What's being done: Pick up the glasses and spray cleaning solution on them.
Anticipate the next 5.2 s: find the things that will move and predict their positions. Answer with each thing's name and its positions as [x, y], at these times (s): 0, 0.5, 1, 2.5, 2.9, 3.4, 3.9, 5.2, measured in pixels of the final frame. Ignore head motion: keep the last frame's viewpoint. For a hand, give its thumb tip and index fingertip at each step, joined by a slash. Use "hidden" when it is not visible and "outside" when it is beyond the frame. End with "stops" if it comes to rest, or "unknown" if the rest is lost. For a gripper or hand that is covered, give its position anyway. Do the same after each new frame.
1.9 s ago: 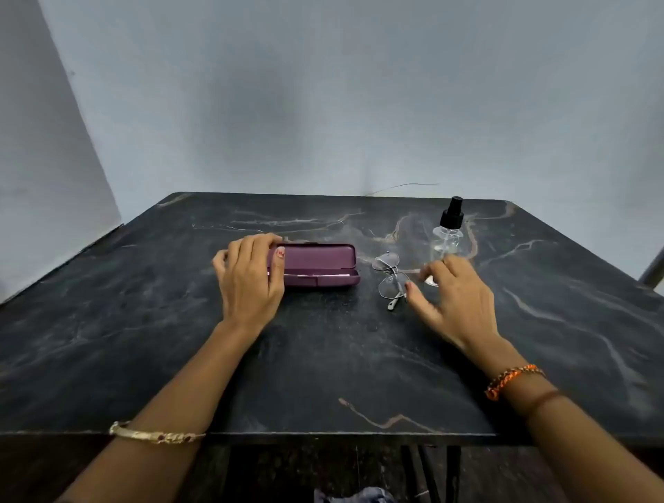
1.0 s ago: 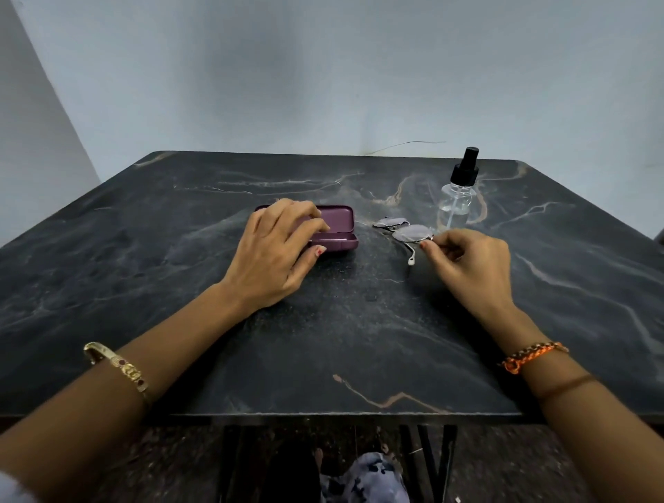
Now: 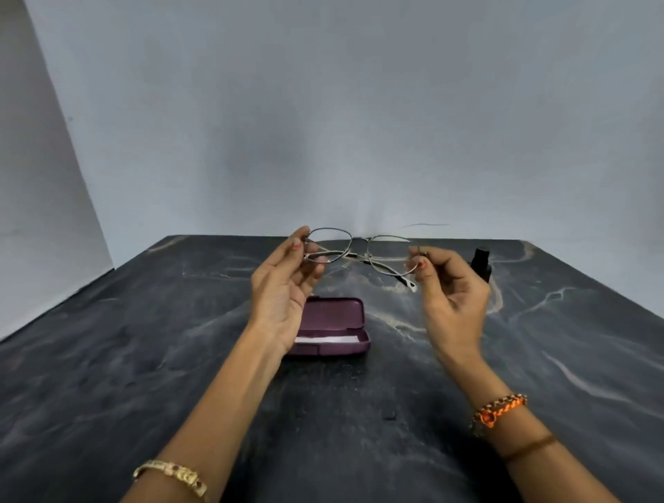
wire-frame eyeglasses: [360, 250] [370, 257] [375, 247] [397, 253] [401, 269] [409, 208] [413, 247] [408, 241]
clear spray bottle with black nozzle: [480, 274] [480, 274] [480, 274] [465, 298] [463, 295] [449, 285] [439, 286] [477, 290]
left hand: [302, 243]/[311, 233] [307, 252]/[314, 241] [308, 247]/[306, 233] [330, 263]/[330, 258] [334, 269]/[333, 262] [353, 224]/[353, 220] [365, 250]/[364, 247] [353, 248]/[353, 242]
right hand: [415, 257]/[415, 249] [428, 254]/[426, 239] [435, 248]/[432, 228] [444, 288]/[476, 244] [448, 288]/[479, 232] [428, 284]/[456, 222] [419, 288]/[435, 228] [452, 286]/[498, 234]

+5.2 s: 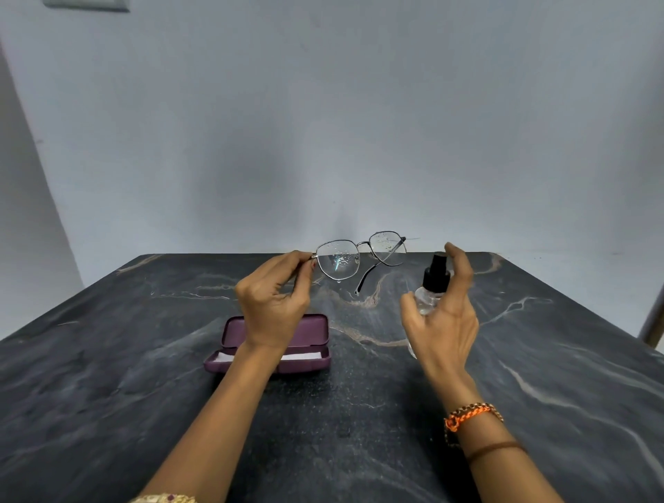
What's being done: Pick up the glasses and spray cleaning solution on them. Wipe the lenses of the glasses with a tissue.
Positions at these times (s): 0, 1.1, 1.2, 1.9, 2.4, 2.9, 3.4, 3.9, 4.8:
wire-frame eyeglasses: [363, 253] [235, 213] [216, 217] [236, 252] [231, 254] [236, 258] [261, 270] [274, 276] [298, 291]
white tissue: [285, 357] [285, 357] [285, 357] [267, 360] [267, 358] [287, 323] [327, 278] [326, 277] [336, 286]
left hand: [308, 261]/[308, 254] [173, 234]/[179, 235] [153, 238]/[159, 241] [173, 264]/[176, 263] [167, 266]/[170, 265] [173, 268]/[175, 264] [195, 277]/[197, 275] [209, 286]/[213, 283] [231, 294]/[232, 295]
right hand: [408, 295]/[445, 245] [336, 307]/[342, 282] [313, 313]/[312, 305] [289, 352]/[314, 343] [297, 346]/[305, 353] [307, 293]/[296, 305] [339, 266]/[327, 262] [333, 282]/[322, 265] [331, 274]/[329, 273]

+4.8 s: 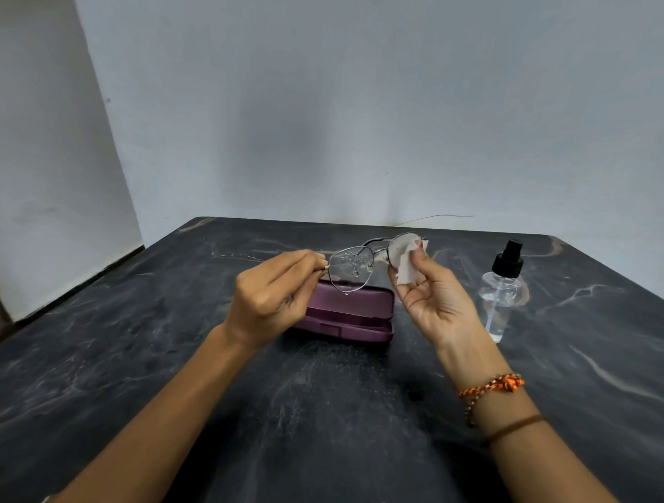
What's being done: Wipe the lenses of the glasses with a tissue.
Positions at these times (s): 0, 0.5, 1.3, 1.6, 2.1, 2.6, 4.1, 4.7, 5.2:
white tissue: [407, 258] [398, 243] [416, 252] [416, 252] [421, 258] [408, 257] [415, 254] [422, 252] [413, 257]
left hand: [313, 258]/[313, 259] [312, 258]/[312, 257] [316, 260]/[317, 263] [323, 270]/[325, 267] [314, 258]/[316, 258] [320, 266]/[321, 265] [322, 263]/[323, 259] [313, 252]/[312, 252] [308, 249]/[307, 244]
right hand: [407, 245]/[406, 244] [411, 238]/[414, 242] [428, 228]/[420, 236] [418, 238]/[415, 238] [426, 243]/[414, 242] [403, 250]/[404, 239] [408, 240]/[410, 236] [429, 229]/[421, 233] [409, 247]/[401, 240]

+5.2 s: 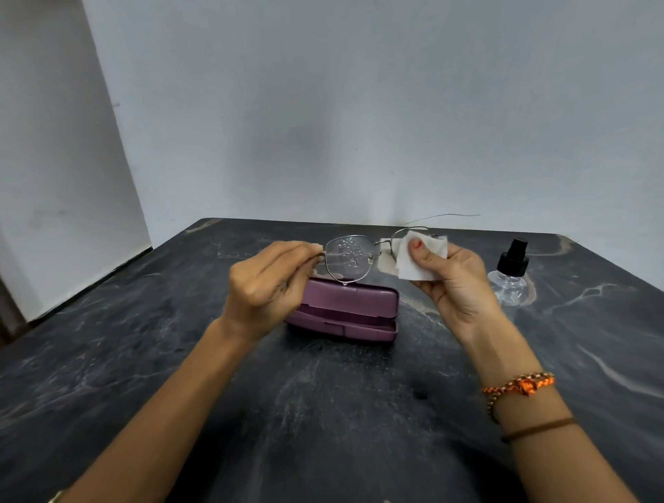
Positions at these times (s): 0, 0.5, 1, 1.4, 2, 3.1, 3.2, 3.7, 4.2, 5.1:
wire-frame eyeglasses: [381, 251] [390, 259] [390, 255] [390, 256] [384, 248] [386, 243] [382, 235] [367, 225] [374, 234] [394, 233]
white tissue: [416, 256] [417, 257] [423, 252] [425, 254] [421, 259] [444, 246] [448, 244] [402, 256] [375, 268] [387, 264]
left hand: [311, 248]/[311, 243] [326, 261]/[326, 256] [327, 258]/[326, 251] [322, 254]/[320, 248] [309, 248]/[313, 244] [320, 249]/[320, 249] [316, 246]/[314, 239] [304, 241]/[304, 231] [311, 250]/[313, 249] [340, 268]/[341, 267]
right hand: [412, 246]/[404, 239] [407, 246]/[409, 241] [423, 234]/[417, 234] [434, 230]/[418, 233] [421, 251]/[412, 242] [453, 224]/[448, 227] [459, 222]/[452, 226] [420, 232]/[406, 234] [394, 242]/[377, 240] [384, 240]/[372, 239]

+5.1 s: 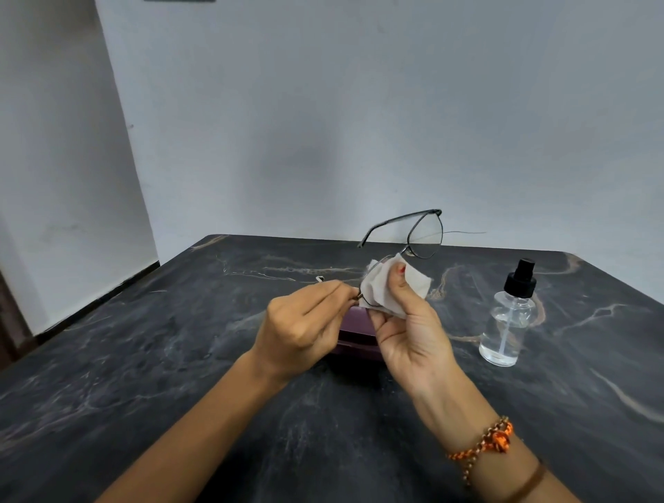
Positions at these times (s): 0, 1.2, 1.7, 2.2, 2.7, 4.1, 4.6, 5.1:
wire-frame eyeglasses: [399, 254] [407, 283] [407, 274] [413, 270] [416, 270] [416, 269] [401, 269] [406, 259]
white tissue: [392, 285] [371, 291] [388, 281] [391, 284] [378, 281] [393, 283] [380, 292] [387, 285]
left hand: [345, 288]/[346, 287] [329, 284]/[338, 284] [334, 279]/[333, 275] [335, 280]/[332, 276] [338, 285]/[339, 285] [340, 284]/[339, 280] [327, 273]/[328, 271] [347, 287]/[346, 283]
right hand: [389, 261]/[378, 260] [364, 280]/[356, 268] [381, 263]/[379, 265] [381, 263]/[374, 265] [369, 278]/[364, 266] [386, 267]/[378, 264] [369, 278]/[359, 276] [380, 267]/[368, 266]

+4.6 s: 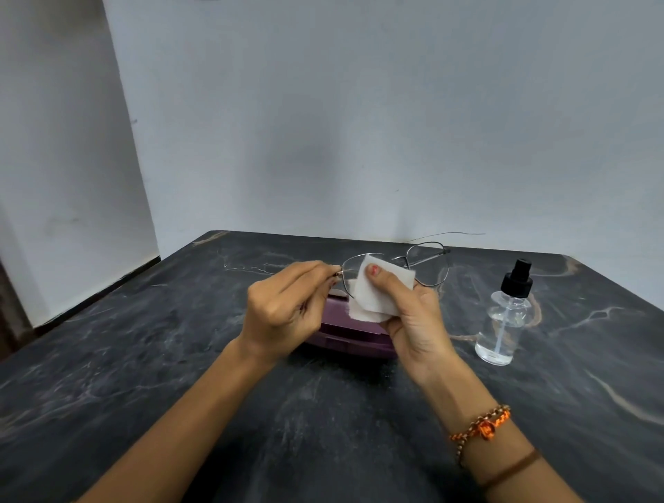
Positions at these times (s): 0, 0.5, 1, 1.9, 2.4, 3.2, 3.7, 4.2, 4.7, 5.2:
wire-frame eyeglasses: [399, 267] [405, 257] [406, 266] [406, 264] [409, 263] [402, 264] [386, 261] [360, 244] [351, 250] [352, 254]
white tissue: [379, 288] [386, 281] [379, 288] [377, 282] [380, 283] [373, 288] [364, 293] [415, 280] [428, 313] [424, 317]
left hand: [327, 269]/[328, 267] [346, 283]/[345, 279] [337, 274]/[337, 272] [335, 272]/[333, 271] [338, 276]/[337, 275] [330, 270]/[329, 270] [309, 261]/[313, 260] [294, 252]/[294, 245] [287, 250]/[285, 239] [288, 249]/[284, 239]
right hand: [368, 274]/[359, 272] [379, 264]/[368, 263] [356, 281]/[364, 270] [380, 263]/[357, 264] [373, 273]/[369, 269] [365, 276]/[352, 277] [352, 277]/[345, 288] [413, 261]/[405, 282] [430, 305]/[427, 288] [430, 308]/[429, 288]

